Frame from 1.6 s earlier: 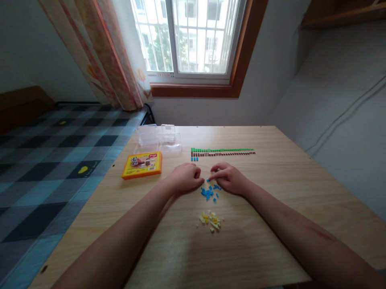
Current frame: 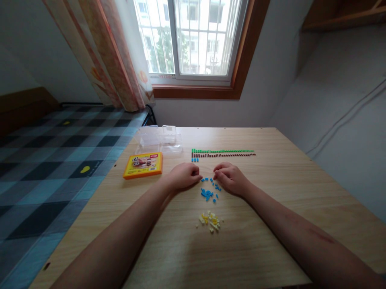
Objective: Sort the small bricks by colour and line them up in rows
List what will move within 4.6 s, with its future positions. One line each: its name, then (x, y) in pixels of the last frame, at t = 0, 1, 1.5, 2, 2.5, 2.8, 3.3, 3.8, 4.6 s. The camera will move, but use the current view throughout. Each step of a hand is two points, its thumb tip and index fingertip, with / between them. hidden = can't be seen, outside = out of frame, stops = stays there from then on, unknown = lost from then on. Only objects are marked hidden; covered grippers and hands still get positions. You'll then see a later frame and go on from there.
small blue brick: hidden hidden hidden (208, 184) (214, 179) (216, 177) (214, 176) stops
left hand: (201, 178)/(194, 181) (200, 191)/(196, 185) (196, 187)/(195, 182) (198, 185)/(194, 181) (198, 185)/(194, 182) (198, 185)/(194, 182) (201, 190)/(195, 184) (201, 187)/(194, 184) (202, 180)/(195, 182)
right hand: (215, 173)/(214, 181) (210, 192)/(207, 194) (203, 198)/(206, 197) (209, 186)/(210, 187) (217, 174)/(219, 176) (217, 178)/(218, 178) (218, 177)/(215, 177) (218, 176)/(215, 177) (215, 176)/(212, 176)

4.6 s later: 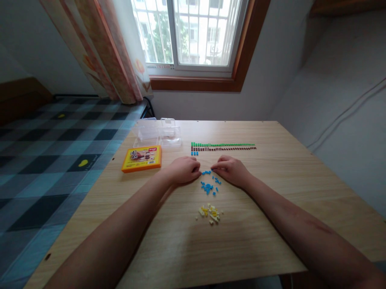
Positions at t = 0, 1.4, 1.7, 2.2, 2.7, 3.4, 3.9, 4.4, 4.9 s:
small blue brick: (212, 169) (213, 163) (211, 161) (203, 155) (199, 154) stops
right hand: (215, 170)/(211, 169) (216, 166)/(213, 166) (213, 162)/(211, 162) (205, 157)/(203, 158) (204, 157)/(199, 155) stops

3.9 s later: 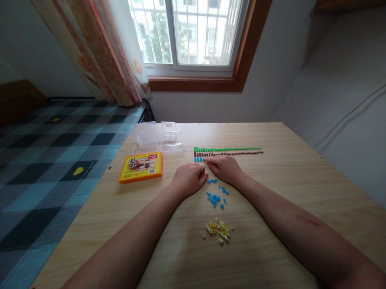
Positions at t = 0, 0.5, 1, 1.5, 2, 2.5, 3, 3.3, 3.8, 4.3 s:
small blue brick: (209, 181) (209, 181) (209, 181) (207, 178) (205, 175) (207, 174) (209, 165) (206, 161) stops
right hand: (208, 164)/(203, 163) (208, 163)/(202, 162) (209, 162)/(203, 160) (213, 172)/(214, 173) (211, 174)/(211, 177) (210, 174)/(209, 176) (210, 166)/(209, 166) (209, 162)/(207, 162) (210, 161)/(207, 161) (212, 173)/(209, 173)

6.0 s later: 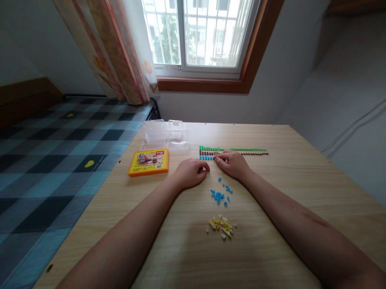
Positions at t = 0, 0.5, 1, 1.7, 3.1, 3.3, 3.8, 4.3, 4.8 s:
small blue brick: (220, 180) (220, 180) (220, 179) (219, 163) (217, 158) stops
left hand: (205, 172)/(208, 173) (204, 172)/(208, 173) (204, 173)/(208, 173) (204, 172)/(209, 173) (205, 172)/(209, 173) (205, 172)/(208, 173) (207, 175)/(207, 174) (211, 184)/(202, 181) (211, 188)/(202, 182)
right hand: (217, 159)/(214, 160) (218, 158)/(216, 161) (221, 179)/(223, 178) (222, 162)/(219, 164) (220, 159)/(216, 160) (220, 159)/(216, 160) (221, 159)/(218, 159) (222, 163)/(218, 163) (226, 183)/(222, 184)

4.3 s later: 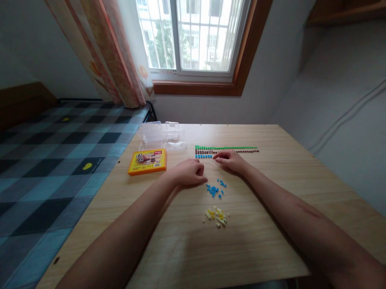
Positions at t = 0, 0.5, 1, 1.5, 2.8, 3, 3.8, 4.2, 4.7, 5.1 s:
narrow blue brick: hidden hidden hidden (214, 198) hidden hidden (225, 169) (217, 163) (215, 157) (215, 156)
left hand: (206, 180)/(198, 178) (206, 183)/(198, 178) (204, 182)/(197, 177) (207, 182)/(198, 177) (207, 178)/(197, 176) (207, 178)/(197, 176) (207, 178)/(198, 176) (205, 172)/(198, 174) stops
right hand: (216, 161)/(213, 161) (220, 178)/(216, 179) (220, 190)/(216, 193) (218, 198)/(215, 203) (227, 165)/(224, 166) (226, 166)/(222, 168) (229, 168)/(225, 170) (222, 165)/(217, 164) (218, 158)/(214, 158) (221, 157)/(214, 155)

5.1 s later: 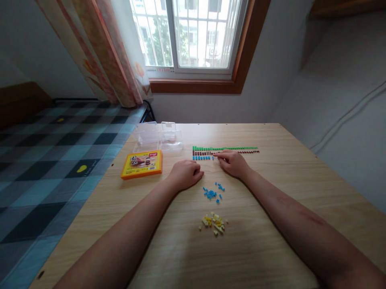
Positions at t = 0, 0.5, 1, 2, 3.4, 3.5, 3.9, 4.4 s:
left hand: (202, 173)/(195, 178) (200, 162)/(194, 176) (200, 164)/(193, 176) (201, 166)/(194, 177) (200, 170)/(193, 178) (201, 171)/(194, 178) (206, 179)/(195, 180) (206, 182)/(194, 182)
right hand: (219, 159)/(212, 157) (216, 160)/(211, 159) (216, 160)/(211, 158) (216, 160)/(211, 159) (217, 176)/(217, 167) (221, 185)/(215, 164) (218, 200)/(209, 166) (225, 191)/(216, 182)

